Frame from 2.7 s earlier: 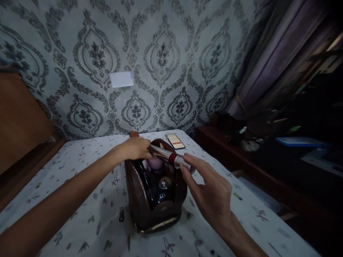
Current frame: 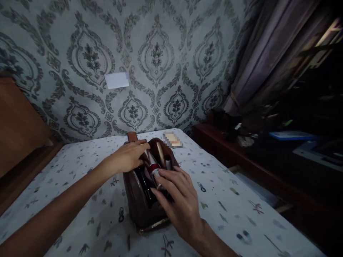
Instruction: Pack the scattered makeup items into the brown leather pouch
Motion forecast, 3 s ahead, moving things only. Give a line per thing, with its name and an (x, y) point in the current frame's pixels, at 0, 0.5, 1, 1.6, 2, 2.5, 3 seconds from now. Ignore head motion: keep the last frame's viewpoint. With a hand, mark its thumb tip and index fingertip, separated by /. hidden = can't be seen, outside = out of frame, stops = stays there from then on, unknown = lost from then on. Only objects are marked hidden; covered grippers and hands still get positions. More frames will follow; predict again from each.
left hand: (141, 161)/(150, 151) (138, 160)/(147, 152) (138, 155)/(147, 151) (139, 154)/(148, 150) (139, 152)/(147, 149) (147, 148)/(146, 148) (145, 147)/(143, 149)
right hand: (157, 184)/(155, 180) (154, 188)/(153, 184) (156, 190)/(152, 185) (158, 193)/(152, 184) (157, 194)/(152, 186) (155, 195)/(154, 181) (160, 194)/(153, 184)

